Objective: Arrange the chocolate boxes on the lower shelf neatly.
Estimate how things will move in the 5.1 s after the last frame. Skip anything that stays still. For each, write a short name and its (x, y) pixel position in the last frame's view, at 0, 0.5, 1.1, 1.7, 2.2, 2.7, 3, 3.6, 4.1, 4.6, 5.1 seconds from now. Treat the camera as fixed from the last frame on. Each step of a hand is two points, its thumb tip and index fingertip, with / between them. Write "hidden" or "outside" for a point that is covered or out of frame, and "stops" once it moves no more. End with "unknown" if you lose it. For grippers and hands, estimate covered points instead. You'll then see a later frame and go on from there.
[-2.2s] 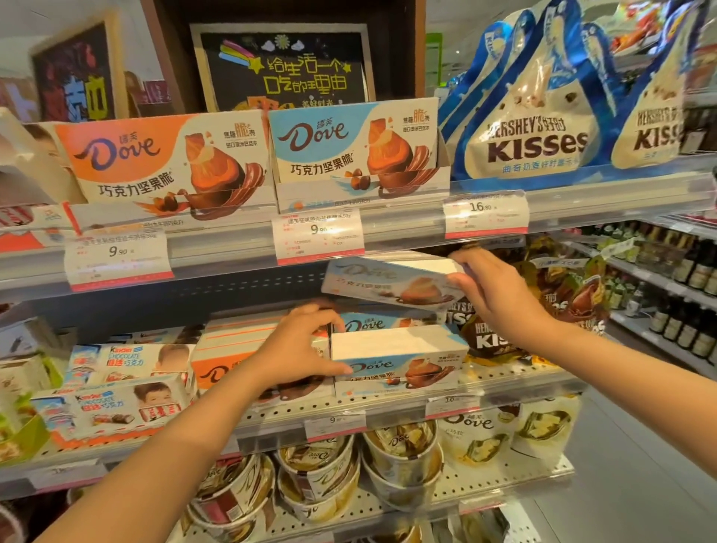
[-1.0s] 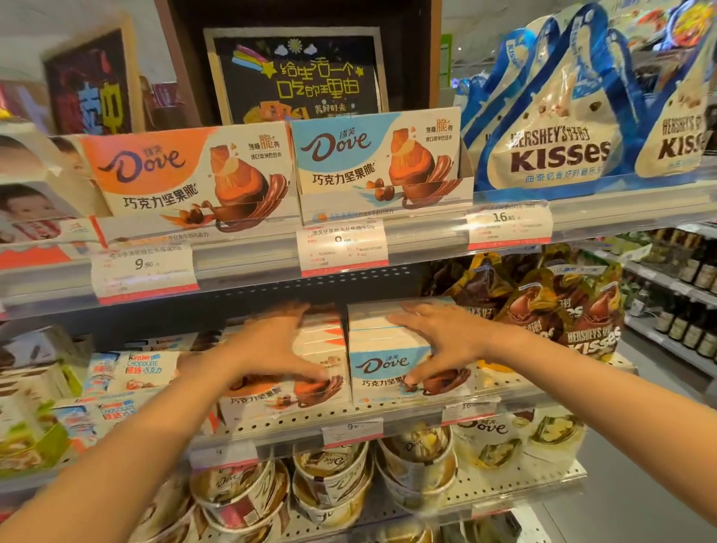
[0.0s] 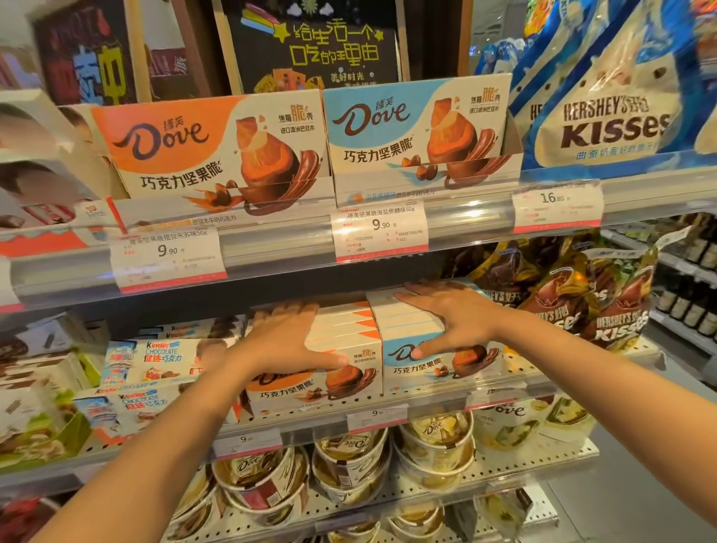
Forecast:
brown Hershey's Kisses bag: (551, 308) (551, 308) (570, 314) (535, 308) (535, 314) (554, 318) stops
brown Hershey's Kisses bag: (620, 308) (620, 308) (620, 308) (621, 307) (612, 311) (610, 313) (610, 319) stops
blue Hershey's Kisses bag: (611, 101) (611, 101) (611, 101) (611, 101) (611, 101) (611, 101) (611, 101) (630, 89) (615, 93) (638, 90) (617, 86)
left hand: (348, 359)/(330, 306) (374, 361)/(358, 306) (546, 308)/(519, 274) (513, 308)/(500, 304) (533, 314)/(515, 315) (556, 307)/(531, 280) (616, 307)/(567, 287) (614, 150)/(642, 49) (561, 150)/(621, 46) (567, 152)/(621, 30) (444, 122)/(396, 66)
right hand: (410, 353)/(393, 292) (416, 328)/(409, 281) (648, 285)/(696, 267) (619, 309)/(616, 297) (625, 312)/(613, 301) (647, 297)/(634, 266) outside outside outside outside (649, 61)/outside

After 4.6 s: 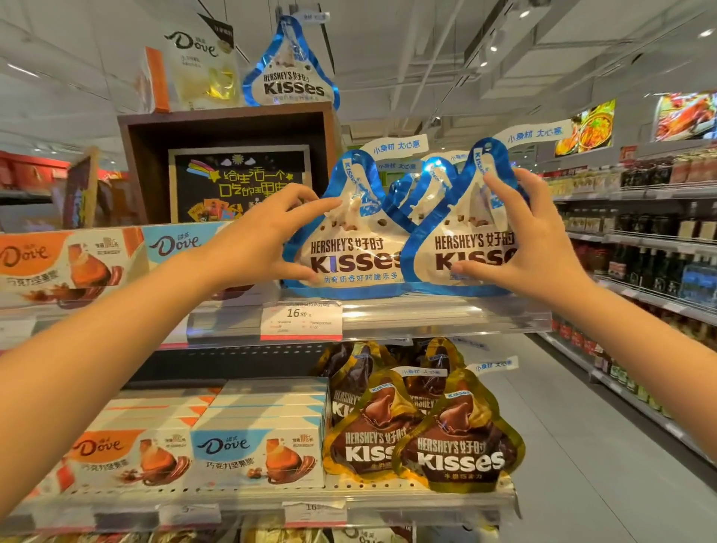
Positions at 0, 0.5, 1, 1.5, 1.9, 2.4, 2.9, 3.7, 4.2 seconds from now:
blue Hershey's Kisses bag: (353, 235) (314, 234) stops
blue Hershey's Kisses bag: (470, 230) (467, 205) (467, 205) (467, 205) (467, 205) (467, 205) hidden hidden hidden
left hand: (319, 277)/(341, 195) (203, 252)/(202, 212) (140, 264)/(180, 233) (143, 241)/(167, 223) (139, 239)/(171, 240) (118, 239)/(156, 206) (82, 260)/(107, 245) (79, 243)/(113, 255) (87, 246)/(129, 241)
right hand: (452, 263)/(483, 175) (323, 220)/(332, 174) (209, 251)/(241, 221) (196, 263)/(224, 239) (161, 236)/(203, 251) (165, 245)/(207, 249) (108, 263)/(165, 251) (131, 254)/(164, 245) (130, 254)/(164, 248)

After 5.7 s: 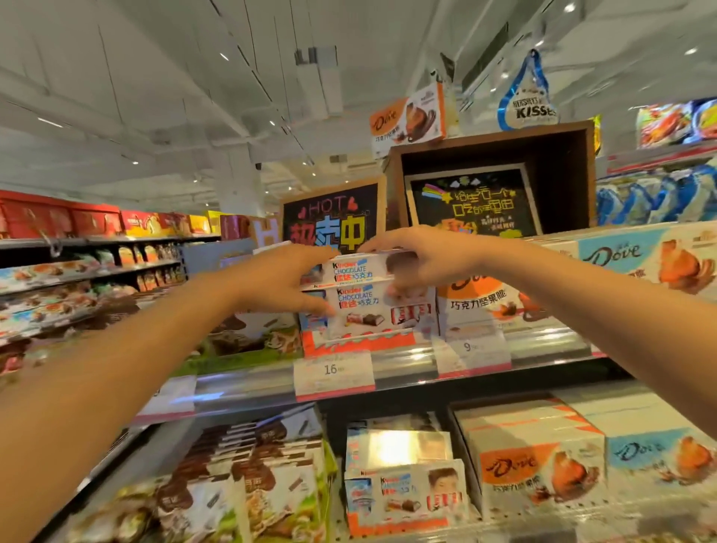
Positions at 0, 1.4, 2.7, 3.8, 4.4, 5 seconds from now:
left hand: (338, 312)/(346, 270) (347, 288)/(332, 287) (335, 312)/(346, 285) (235, 345)/(242, 276) (232, 306)/(246, 252) (236, 305)/(244, 257)
right hand: (384, 283)/(357, 245) (398, 258)/(380, 258) (399, 301)/(386, 274) (261, 325)/(233, 245) (257, 292)/(244, 246) (251, 300)/(255, 269)

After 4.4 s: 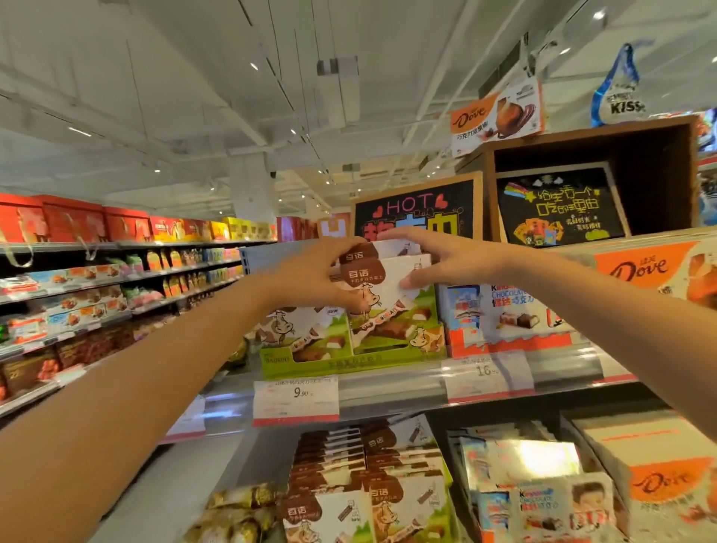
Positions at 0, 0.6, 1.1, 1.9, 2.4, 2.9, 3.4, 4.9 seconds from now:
brown and white cow-print chocolate box: (381, 255) (376, 254) (377, 259) (386, 270) hidden hidden hidden hidden
left hand: (369, 302)/(373, 245) (373, 300)/(365, 251) (375, 305)/(366, 257) (380, 308)/(381, 270) (302, 323)/(312, 301) (311, 315)/(290, 271) (329, 383)/(322, 373) (395, 531)/(379, 494)
right hand: (397, 286)/(374, 239) (392, 295)/(379, 264) (399, 247)/(380, 243) (393, 306)/(384, 263) (380, 259)/(377, 264) (378, 249)/(379, 243) (388, 357)/(381, 349) (416, 496)/(425, 438)

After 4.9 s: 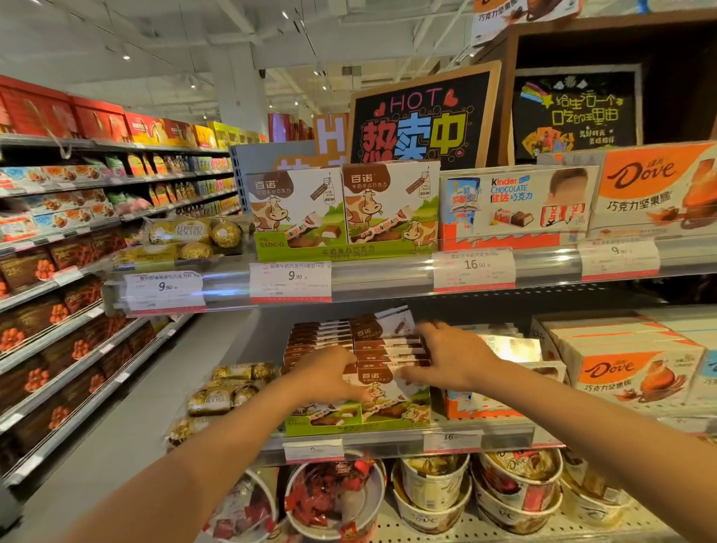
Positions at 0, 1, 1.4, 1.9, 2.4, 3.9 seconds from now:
left hand: (376, 396)/(363, 371) (367, 408)/(350, 318) (367, 401)/(348, 319) (362, 406)/(352, 329) (359, 401)/(354, 329) (376, 401)/(371, 333)
right hand: (396, 371)/(408, 329) (383, 329)/(378, 317) (382, 324)/(377, 315) (375, 398)/(364, 336) (373, 399)/(354, 333) (392, 390)/(370, 343)

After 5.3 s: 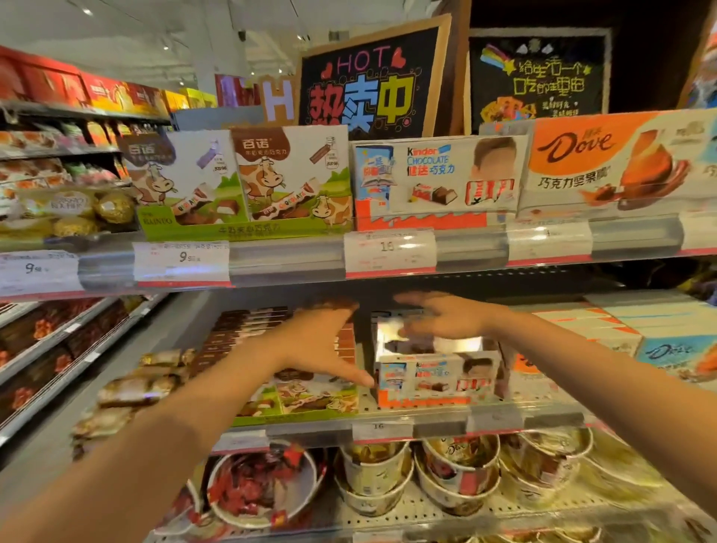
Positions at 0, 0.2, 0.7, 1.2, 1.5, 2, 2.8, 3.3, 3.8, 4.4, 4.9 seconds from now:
Kinder chocolate box: (450, 376) (443, 376) (432, 369) (433, 368) (437, 370) (435, 371) (430, 372) (432, 372) (431, 374) (434, 375) (428, 376)
Kinder chocolate box: (437, 339) (433, 337) (434, 333) (444, 336) (447, 338) (442, 341) (446, 351) stops
left hand: (376, 382)/(372, 306) (420, 392)/(412, 327) (414, 365)/(405, 325) (420, 362)/(406, 338) (421, 372)/(406, 344) (423, 375)/(414, 327) (425, 378)/(406, 332) (427, 375)/(418, 338) (423, 378)/(410, 329) (424, 379)/(408, 330) (412, 380)/(409, 313)
right hand: (395, 329)/(389, 292) (457, 385)/(431, 316) (460, 369)/(455, 334) (452, 334)/(455, 341) (452, 331)/(460, 347) (435, 322)/(435, 328) (442, 322)/(440, 326) (443, 319)/(442, 326) (451, 305)/(438, 311) (433, 314)/(430, 323) (473, 376)/(436, 329)

